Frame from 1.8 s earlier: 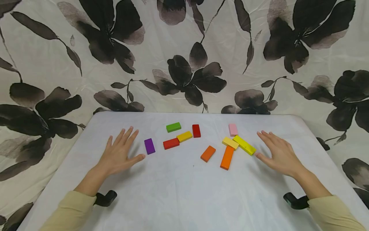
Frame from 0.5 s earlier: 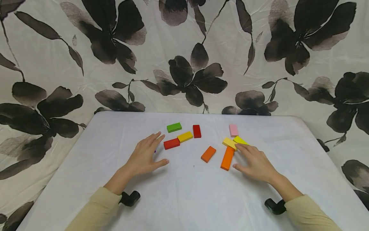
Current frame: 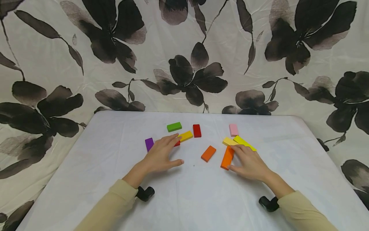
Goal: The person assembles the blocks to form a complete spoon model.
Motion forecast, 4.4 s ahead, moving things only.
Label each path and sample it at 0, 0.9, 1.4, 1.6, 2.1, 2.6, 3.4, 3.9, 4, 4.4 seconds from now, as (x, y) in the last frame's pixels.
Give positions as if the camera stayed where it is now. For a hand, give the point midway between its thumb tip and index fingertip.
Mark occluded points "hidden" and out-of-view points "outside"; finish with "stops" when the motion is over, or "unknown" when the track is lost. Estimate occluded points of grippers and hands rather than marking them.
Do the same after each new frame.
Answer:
long orange block: (228, 158) (228, 158) (228, 157) (228, 157) (228, 157) (227, 157) (227, 158) (220, 166) (218, 168) (209, 176)
left hand: (175, 149) (196, 151) (200, 152) (201, 153) (201, 153) (200, 153) stops
right hand: (221, 156) (219, 154) (218, 156) (217, 156) (217, 156) (217, 156) (217, 157) (211, 164) (208, 167) (199, 174)

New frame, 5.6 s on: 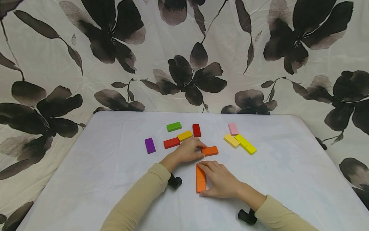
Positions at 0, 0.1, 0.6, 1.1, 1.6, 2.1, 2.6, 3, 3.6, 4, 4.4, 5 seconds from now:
short orange block: (210, 151) (210, 151) (210, 151) (209, 151) (207, 153) (202, 157) (200, 159) (200, 159) stops
left hand: (197, 151) (197, 151) (197, 151) (196, 151) (194, 152) (189, 155) stops
right hand: (191, 178) (191, 178) (192, 178) (193, 178) (193, 178) (193, 178) (193, 178) (193, 178) (193, 174) (192, 174) (193, 173) (202, 157)

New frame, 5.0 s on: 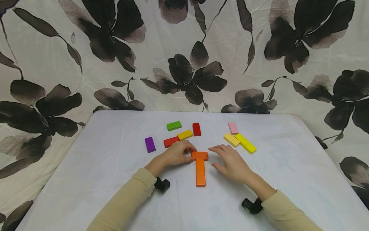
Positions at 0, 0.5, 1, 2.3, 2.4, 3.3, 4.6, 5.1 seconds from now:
pale yellow block: (232, 140) (232, 140) (232, 139) (225, 144) (224, 146) (217, 176) (211, 197) (210, 199)
right hand: (202, 156) (216, 141) (222, 137) (217, 144) (216, 146) (208, 176) (202, 194) (204, 197)

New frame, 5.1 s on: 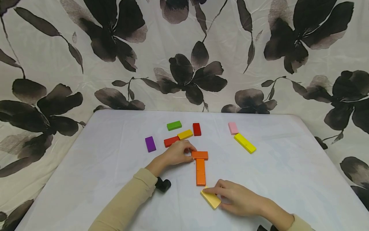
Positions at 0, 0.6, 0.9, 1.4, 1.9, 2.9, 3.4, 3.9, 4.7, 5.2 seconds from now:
pale yellow block: (210, 198) (206, 199) (204, 199) (202, 197) (202, 196) (202, 194) stops
right hand: (204, 196) (198, 200) (195, 201) (192, 200) (192, 199) (192, 197) (192, 196) (193, 196) (198, 183) (209, 157)

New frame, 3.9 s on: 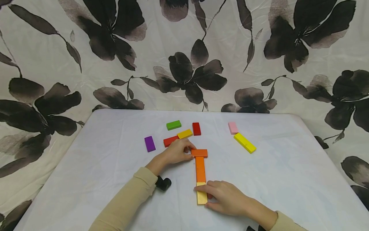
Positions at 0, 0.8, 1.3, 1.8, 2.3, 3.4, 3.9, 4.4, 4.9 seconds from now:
pink block: (233, 128) (233, 128) (233, 128) (233, 128) (233, 128) hidden hidden (232, 126) (229, 138)
right hand: (192, 196) (197, 182) (208, 156) (218, 136) (227, 127) unknown

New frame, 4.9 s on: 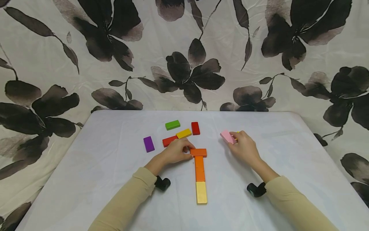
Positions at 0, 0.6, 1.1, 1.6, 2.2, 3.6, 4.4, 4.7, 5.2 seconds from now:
pink block: (228, 137) (224, 161) (221, 185) (215, 209) (214, 216) (208, 220) (205, 218) stops
right hand: (221, 138) (217, 162) (215, 185) (209, 207) (205, 214) (198, 220) (196, 217) stops

